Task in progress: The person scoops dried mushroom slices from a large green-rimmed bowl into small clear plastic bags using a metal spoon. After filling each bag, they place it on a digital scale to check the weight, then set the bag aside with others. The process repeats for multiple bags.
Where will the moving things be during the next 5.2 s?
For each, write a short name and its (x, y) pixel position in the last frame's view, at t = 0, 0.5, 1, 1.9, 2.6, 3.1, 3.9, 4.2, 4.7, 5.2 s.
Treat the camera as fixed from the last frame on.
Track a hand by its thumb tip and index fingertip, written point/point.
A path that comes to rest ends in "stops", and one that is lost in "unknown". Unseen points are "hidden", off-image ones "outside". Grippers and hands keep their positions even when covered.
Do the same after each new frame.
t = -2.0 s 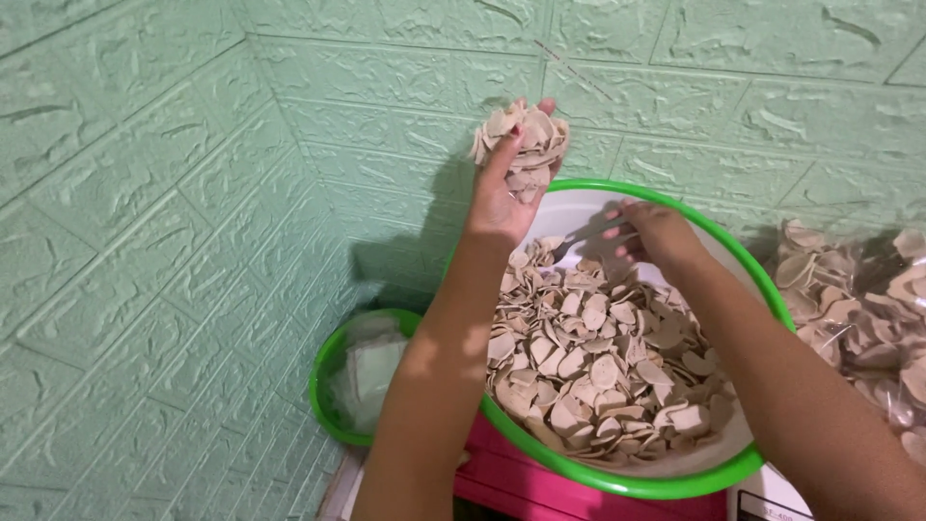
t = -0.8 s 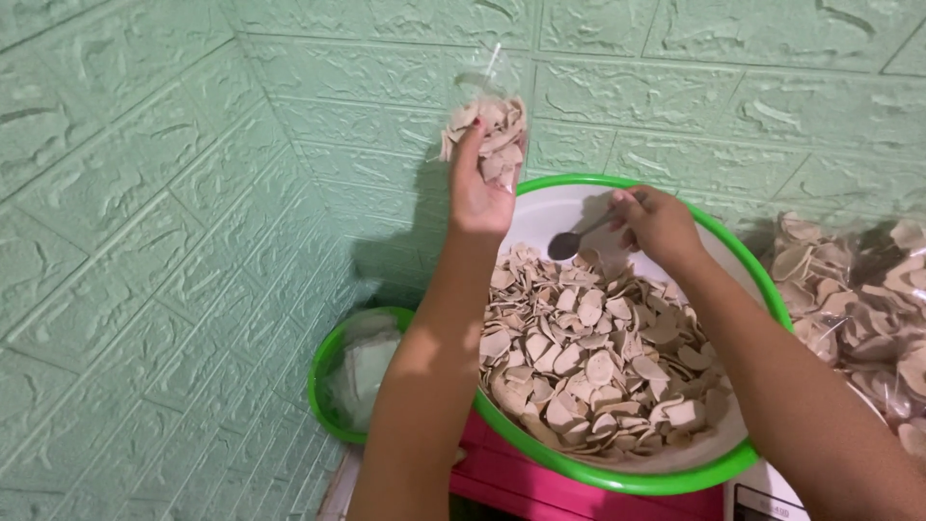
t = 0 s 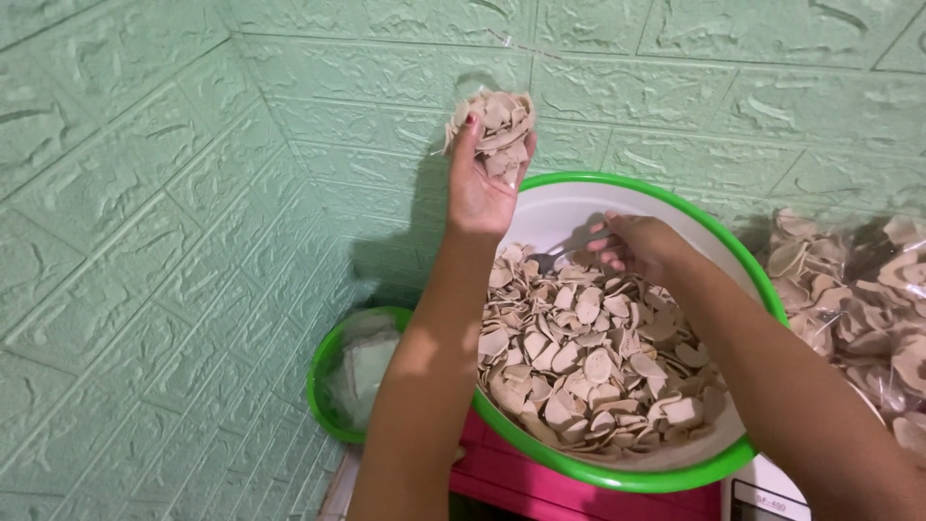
small clear plastic bag of dried slices: (495, 132) (496, 133) (497, 134) (496, 134) (529, 165) (584, 187) (560, 159) (593, 171) (609, 201) (703, 201)
metal spoon: (576, 246) (583, 239) (582, 241) (579, 228) (691, 155) (691, 141) (675, 239) (689, 252) (737, 276) (893, 399)
left hand: (467, 111)/(490, 102) (465, 113)/(488, 103) (466, 112)/(491, 103) (464, 110)/(489, 102) (515, 144)/(534, 142) (572, 171)/(587, 166) (532, 149)/(556, 132) (580, 166)/(592, 134) (614, 225)/(611, 171) (622, 216)/(604, 182)
right hand: (612, 213)/(595, 230) (624, 204)/(603, 221) (619, 203)/(603, 221) (628, 195)/(608, 211) (800, 112)/(761, 138) (785, 106)/(746, 124) (620, 174)/(633, 136) (636, 166)/(643, 148) (643, 191)/(643, 148) (726, 196)/(734, 171)

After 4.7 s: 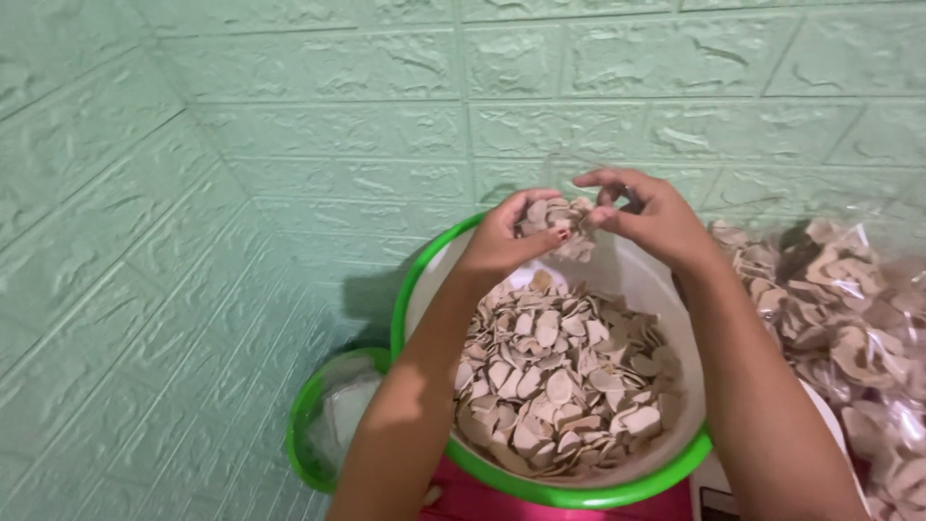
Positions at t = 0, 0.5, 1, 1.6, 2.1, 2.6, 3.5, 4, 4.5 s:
small clear plastic bag of dried slices: (558, 224) (640, 217) (833, 360) (767, 410) (766, 411) (766, 411) (766, 411) (772, 411) (792, 404)
metal spoon: (679, 282) (827, 381) outside hidden hidden hidden hidden outside hidden
left hand: (566, 245)/(559, 197) (573, 236)/(556, 207) (529, 241)/(516, 228) (517, 239)/(511, 228) (519, 244)/(513, 233) (514, 241)/(515, 236) stops
right hand: (586, 213)/(582, 175) (659, 211)/(664, 188) (875, 358)/(880, 370) (801, 383)/(800, 377) (816, 381)/(814, 366) (899, 373)/(887, 346) (838, 405)/(823, 419) (831, 406)/(817, 409) (850, 399)/(830, 394)

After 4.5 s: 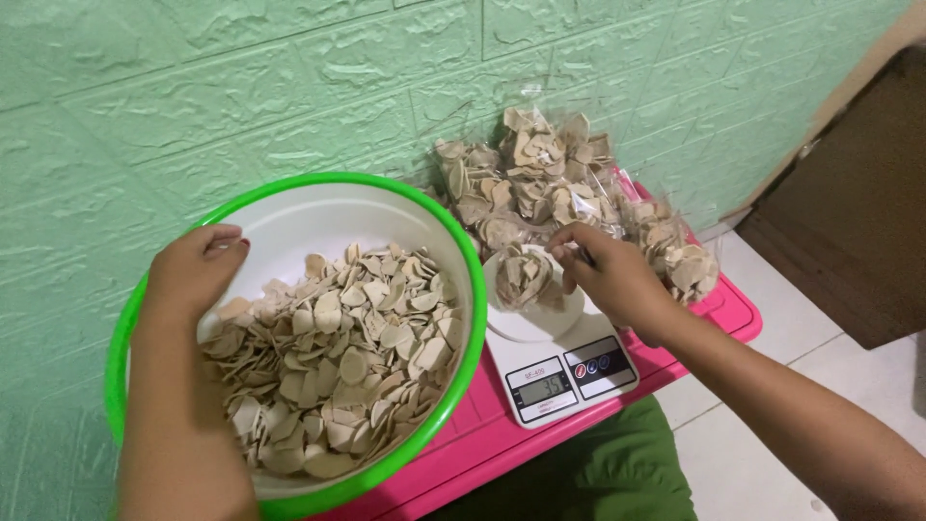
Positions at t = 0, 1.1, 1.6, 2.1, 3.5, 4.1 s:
small clear plastic bag of dried slices: (527, 276) (639, 238) (628, 216) (612, 206) (610, 206) (607, 199)
metal spoon: hidden (748, 296) (767, 374) hidden hidden hidden
left hand: (241, 246)/(242, 236) (622, 274)/(585, 157) (622, 231)/(612, 176) (613, 211)/(590, 173) (608, 220)/(597, 166) (617, 201)/(586, 163)
right hand: (557, 252)/(549, 254) (697, 222)/(676, 231) (704, 300)/(674, 274) (646, 351)/(635, 314) (642, 352)/(639, 302) (642, 353)/(645, 298)

